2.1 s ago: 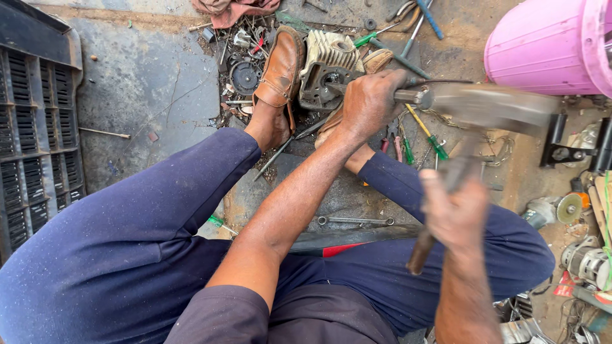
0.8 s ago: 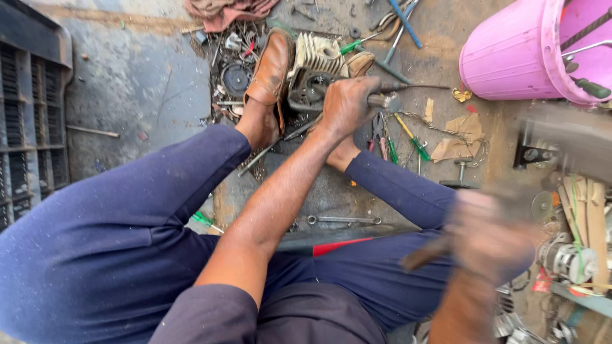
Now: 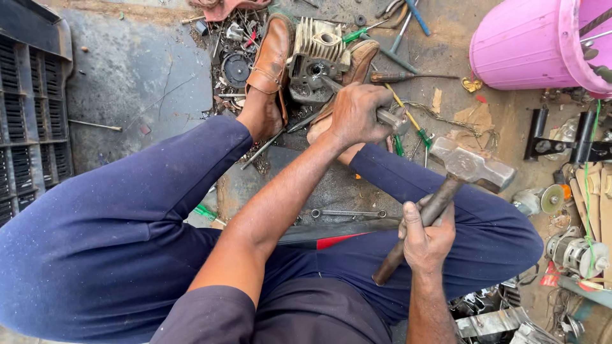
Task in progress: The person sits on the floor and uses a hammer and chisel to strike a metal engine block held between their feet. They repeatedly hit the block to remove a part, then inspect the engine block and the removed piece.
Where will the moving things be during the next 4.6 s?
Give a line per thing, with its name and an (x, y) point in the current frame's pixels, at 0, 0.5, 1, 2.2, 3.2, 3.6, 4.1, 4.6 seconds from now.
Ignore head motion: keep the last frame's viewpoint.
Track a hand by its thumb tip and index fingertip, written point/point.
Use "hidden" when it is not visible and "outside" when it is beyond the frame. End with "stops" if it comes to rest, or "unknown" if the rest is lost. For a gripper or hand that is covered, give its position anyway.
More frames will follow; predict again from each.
sledge hammer with metal handle: (442, 201) (431, 196) (425, 192) (519, 197) (414, 196) (410, 196) (406, 194) (403, 193)
steel chisel: (365, 105) (362, 92) (359, 83) (358, 78) (361, 90) (359, 96) (359, 95) (364, 90)
left hand: (397, 117)/(381, 109) (396, 85)/(386, 86) (389, 87)/(375, 80) (380, 87)/(375, 78) (394, 99)/(386, 89) (390, 112)/(378, 94) (391, 102)/(391, 84) (399, 90)/(389, 86)
right hand: (409, 203)/(422, 203) (402, 201)/(413, 202) (396, 200)/(409, 198) (407, 156)/(410, 158) (414, 203)/(399, 210) (410, 204)/(395, 211) (406, 201)/(393, 209) (404, 200)/(390, 208)

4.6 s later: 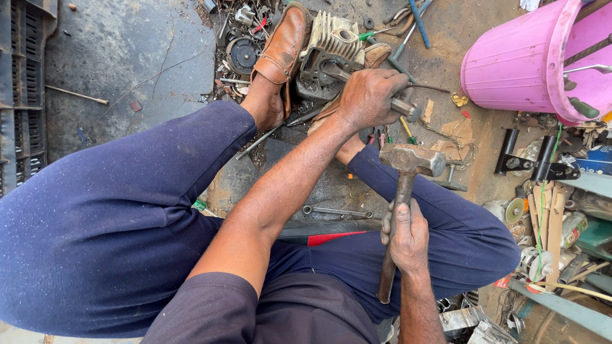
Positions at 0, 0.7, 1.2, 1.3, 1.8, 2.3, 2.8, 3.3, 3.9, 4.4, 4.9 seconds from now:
sledge hammer with metal handle: (403, 196) (530, 259) (442, 201) (446, 195) (429, 200) (419, 197) (417, 200) (413, 200) (415, 195) (406, 199) (404, 198)
steel chisel: (373, 93) (373, 89) (377, 103) (377, 96) (368, 93) (367, 97) (362, 100) (362, 99) (363, 101) (338, 122) (337, 115)
left hand: (407, 96)/(399, 91) (402, 97)/(405, 87) (395, 109)/(402, 98) (396, 109)/(400, 99) (395, 108)/(392, 100) (401, 117)/(386, 107) (389, 125)/(381, 116) (390, 126)/(384, 109) (397, 118)/(382, 116) (356, 117)/(346, 98) (350, 112)/(346, 96)
right hand: (405, 203)/(388, 210) (540, 254)/(512, 237) (439, 202)/(420, 205) (450, 204)/(427, 205) (434, 206)/(410, 210) (424, 204)/(401, 208) (422, 205)/(399, 210) (419, 203)/(396, 209) (421, 200)/(398, 205) (413, 201)/(390, 205) (411, 201)/(388, 207)

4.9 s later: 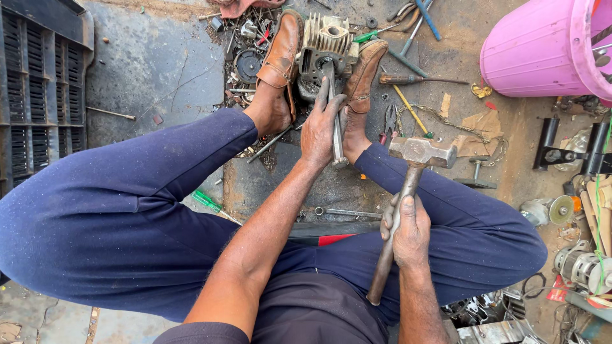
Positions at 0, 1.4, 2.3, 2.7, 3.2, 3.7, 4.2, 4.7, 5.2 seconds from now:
sledge hammer with metal handle: (406, 193) (393, 192) (396, 204) (397, 206) (395, 205) (451, 143) (442, 130) (442, 132) (429, 128)
steel chisel: (335, 115) (324, 112) (343, 111) (344, 122) (338, 115) (318, 162) (304, 196) stops
finned metal engine block: (326, 55) (326, 55) (326, 55) (326, 55) (326, 55) (326, 55) (326, 55) (325, 33) (329, 16)
left hand: (347, 110)/(342, 96) (336, 108)/(335, 96) (340, 122)/(347, 107) (356, 127)/(350, 119) (359, 132)/(342, 123) (322, 166)/(310, 167) (314, 134)/(304, 123) (317, 47)/outside (326, 14)/outside
right hand: (412, 195)/(392, 203) (390, 200)/(381, 207) (391, 215)/(389, 222) (394, 216)/(388, 225) (391, 215)/(386, 224) (436, 146)/(434, 146) (433, 135)/(446, 130) (426, 131)/(448, 120) (411, 129)/(428, 122)

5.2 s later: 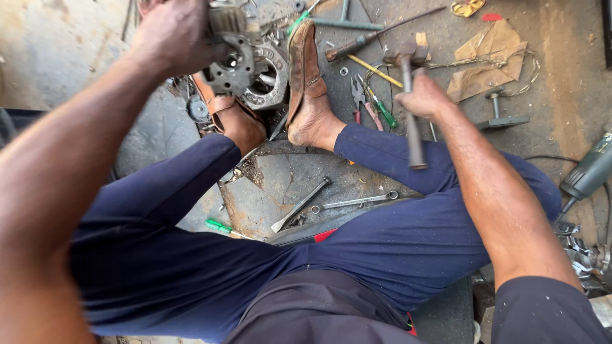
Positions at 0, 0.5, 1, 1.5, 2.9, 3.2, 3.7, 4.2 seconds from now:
sledge hammer with metal handle: (409, 93) (372, 87) (378, 102) (373, 103) (362, 110) stops
finned metal engine block: (228, 50) (144, 66) (233, 111) (254, 124) (283, 157) (285, 158) (287, 159) (288, 163)
left hand: (224, 49)/(199, 13) (122, 39)/(124, 34) (227, 107)/(206, 101) (240, 121)/(233, 115) (254, 166)/(260, 159) (253, 170)/(263, 162) (256, 166)/(263, 166) (251, 162)/(270, 163)
right hand: (394, 99)/(416, 83) (361, 88)/(383, 68) (338, 133)/(340, 111) (334, 137)/(337, 119) (299, 172)/(315, 150) (301, 173)/(319, 153) (299, 167)/(316, 153) (302, 180)/(325, 161)

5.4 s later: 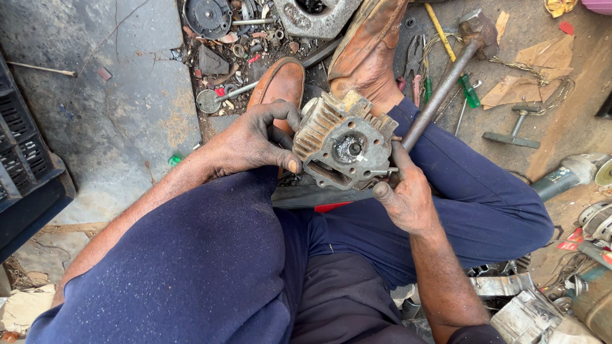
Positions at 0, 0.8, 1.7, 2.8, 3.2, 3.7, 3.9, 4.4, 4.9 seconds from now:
finned metal engine block: (345, 142) (342, 135) (345, 133) (307, 85) (246, 110) (290, 101) (294, 95) (314, 114) (317, 116)
metal plate tool with T-handle: (514, 129) (514, 129) (514, 129) (514, 129) (514, 129) (515, 132) (574, 125) (380, 125) (380, 120)
left hand: (301, 170)/(301, 139) (304, 179)/(314, 143) (302, 169)/(310, 111) (246, 84)/(280, 71) (210, 75)/(247, 87) (230, 79)/(288, 75) (235, 74)/(294, 74) (278, 97)/(312, 79) (285, 98)/(312, 97)
right hand: (377, 189)/(384, 137) (360, 167)/(365, 130) (363, 167)/(372, 128) (332, 151)/(324, 131) (502, 92)/(531, 89) (505, 116)/(518, 120) (573, 125)/(579, 113) (364, 137)/(380, 134) (375, 137)/(390, 132)

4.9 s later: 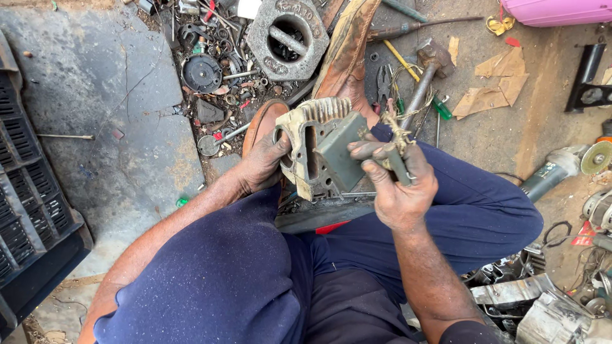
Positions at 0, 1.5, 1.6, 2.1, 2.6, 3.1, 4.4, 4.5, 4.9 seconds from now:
finned metal engine block: (314, 147) (324, 153) (323, 154) (311, 151) (312, 153) (318, 157) (256, 135) (251, 132) (259, 140)
metal plate tool with T-handle: (361, 153) (394, 136) (393, 136) (453, 135) (418, 145) (390, 145) (453, 212) (466, 225) (505, 251)
left hand: (283, 136)/(307, 131) (292, 141)/(312, 139) (291, 142)/(312, 139) (276, 142)/(298, 131) (281, 149)/(298, 134) (294, 153)/(304, 133) (239, 145)/(259, 141) (235, 137)/(263, 136) (250, 136)/(295, 145)
right hand: (365, 161)/(377, 155) (405, 143)/(418, 137) (409, 141)/(421, 133) (472, 136)/(485, 135) (440, 146)/(452, 146) (421, 148)/(435, 144) (437, 165)/(448, 166) (438, 167)/(450, 168) (440, 171)/(449, 170)

